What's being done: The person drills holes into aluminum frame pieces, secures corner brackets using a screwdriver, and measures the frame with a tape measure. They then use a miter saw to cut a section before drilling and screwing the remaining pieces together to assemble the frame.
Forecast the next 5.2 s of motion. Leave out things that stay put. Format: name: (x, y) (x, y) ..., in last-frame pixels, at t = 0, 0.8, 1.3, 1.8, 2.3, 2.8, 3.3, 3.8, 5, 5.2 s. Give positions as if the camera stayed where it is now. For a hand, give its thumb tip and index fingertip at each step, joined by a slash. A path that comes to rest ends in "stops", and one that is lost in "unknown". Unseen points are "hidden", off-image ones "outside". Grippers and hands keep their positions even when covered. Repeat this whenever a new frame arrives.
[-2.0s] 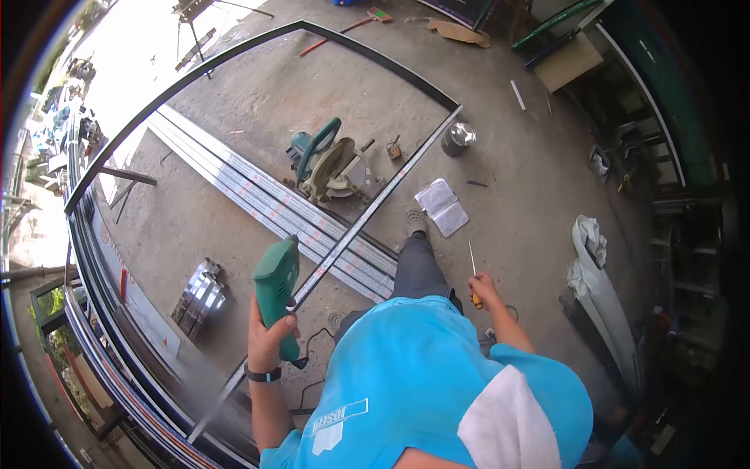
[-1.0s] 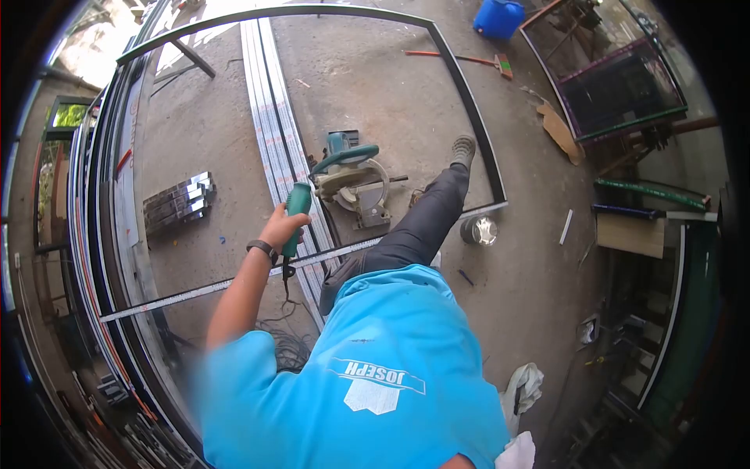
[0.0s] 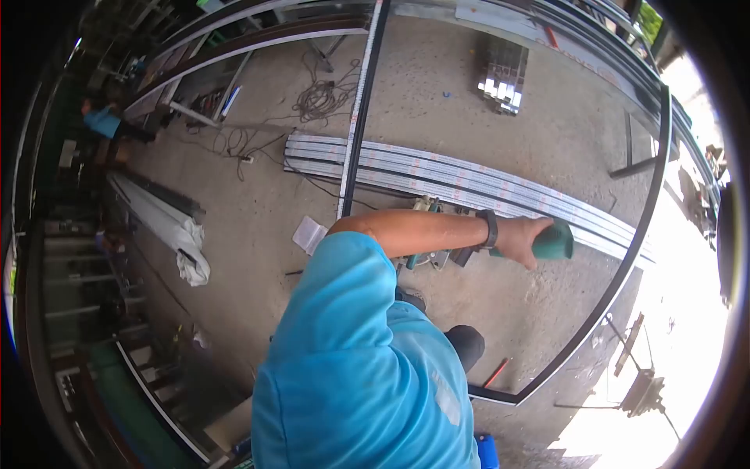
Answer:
green corded electric drill: (548, 242) hidden hidden hidden hidden (688, 143) (613, 65) (579, 48) stops
orange-handled screwdriver: hidden hidden hidden hidden (668, 303) (679, 265) (685, 142) (633, 84) (633, 88) hidden
right hand: (453, 413)/(446, 413) (640, 294)/(634, 296) (642, 307)/(636, 310) (647, 310)/(644, 314) (664, 300)/(660, 304) (676, 262)/(672, 263) (681, 144)/(679, 143) (638, 91)/(636, 86) (633, 93)/(639, 85) (630, 76)/(638, 72)

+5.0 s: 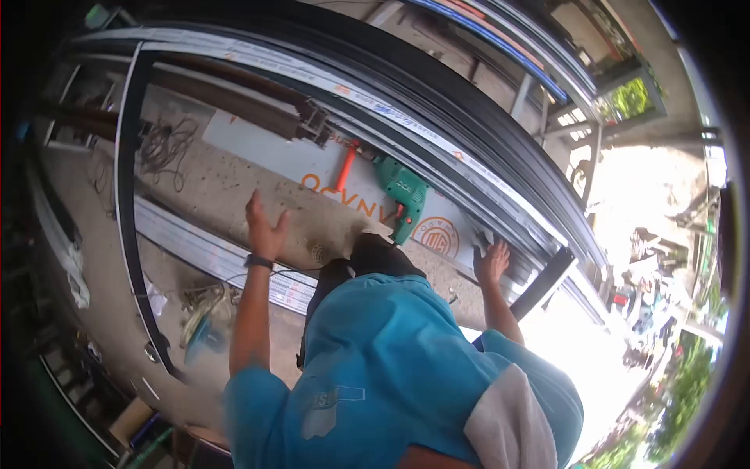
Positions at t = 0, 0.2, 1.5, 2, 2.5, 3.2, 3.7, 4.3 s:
large black rectangular aluminum frame: (124, 199) (124, 199) (130, 197) (107, 189) (92, 166) (86, 123) (241, 31) (275, 42)
left hand: (290, 214)/(259, 191) (246, 207)/(216, 189) (122, 215)/(114, 206) (98, 217)/(91, 202) (88, 200)/(81, 187) (89, 158)/(83, 148) (100, 152)/(93, 144) (211, 80)/(210, 51)
right hand: (478, 249)/(499, 237) (476, 237)/(499, 232) (318, 79)/(335, 55) (308, 70)/(325, 47) (303, 59)/(322, 38) (298, 41)/(324, 31) (271, 49)/(287, 35) (450, 261)/(488, 281)

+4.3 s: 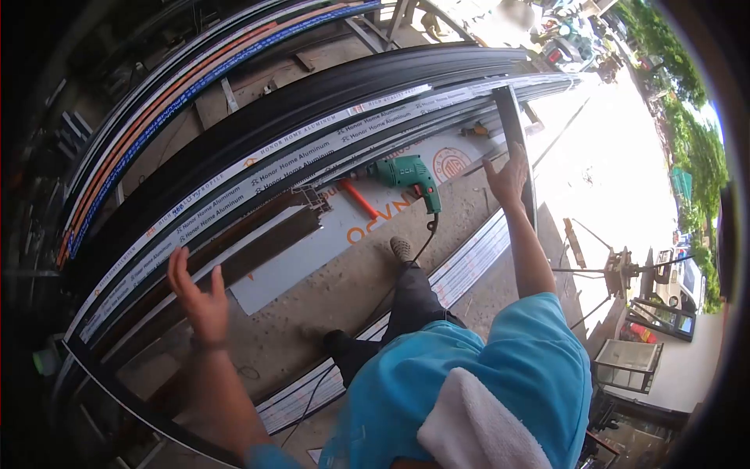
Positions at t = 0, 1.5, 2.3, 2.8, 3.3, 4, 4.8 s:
large black rectangular aluminum frame: (223, 182) (318, 137) (411, 110) (414, 115) (408, 134) (410, 128) (417, 93)
left hand: (214, 269)/(185, 250) (392, 107)/(390, 86) (419, 100)/(413, 80) (417, 98)/(413, 79) (417, 97)/(414, 81) (418, 96)/(413, 81) (420, 95)/(415, 71)
right hand: (485, 161)/(514, 141) (459, 160)/(460, 137) (437, 102)/(427, 82) (434, 107)/(423, 87) (433, 107)/(427, 91) (433, 108)/(431, 75) (429, 93)/(431, 72)

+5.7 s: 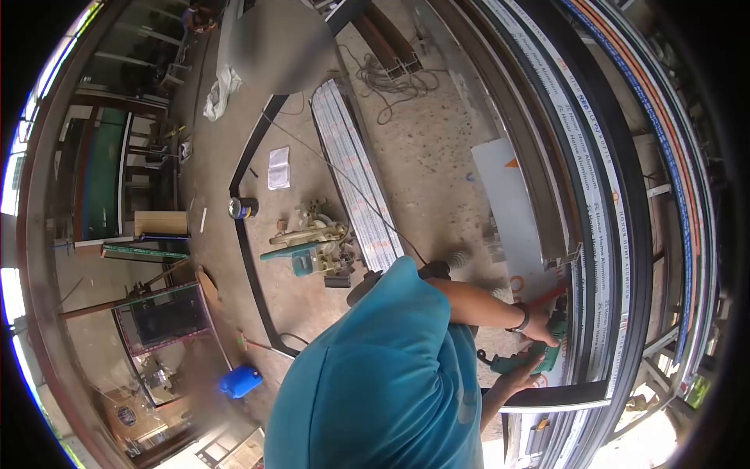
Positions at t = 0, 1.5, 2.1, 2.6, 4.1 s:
green corded electric drill: (543, 348) (569, 448) (568, 433) (554, 437) (551, 442)
large black rectangular aluminum frame: (609, 223) (594, 348) (584, 369) (585, 377) (588, 385)
left hand: (555, 345)/(545, 330) (599, 404)/(616, 378) stops
right hand: (543, 354)/(536, 354) outside/(566, 451) (572, 452)/(571, 434) (561, 457)/(563, 437) (558, 459)/(561, 443)

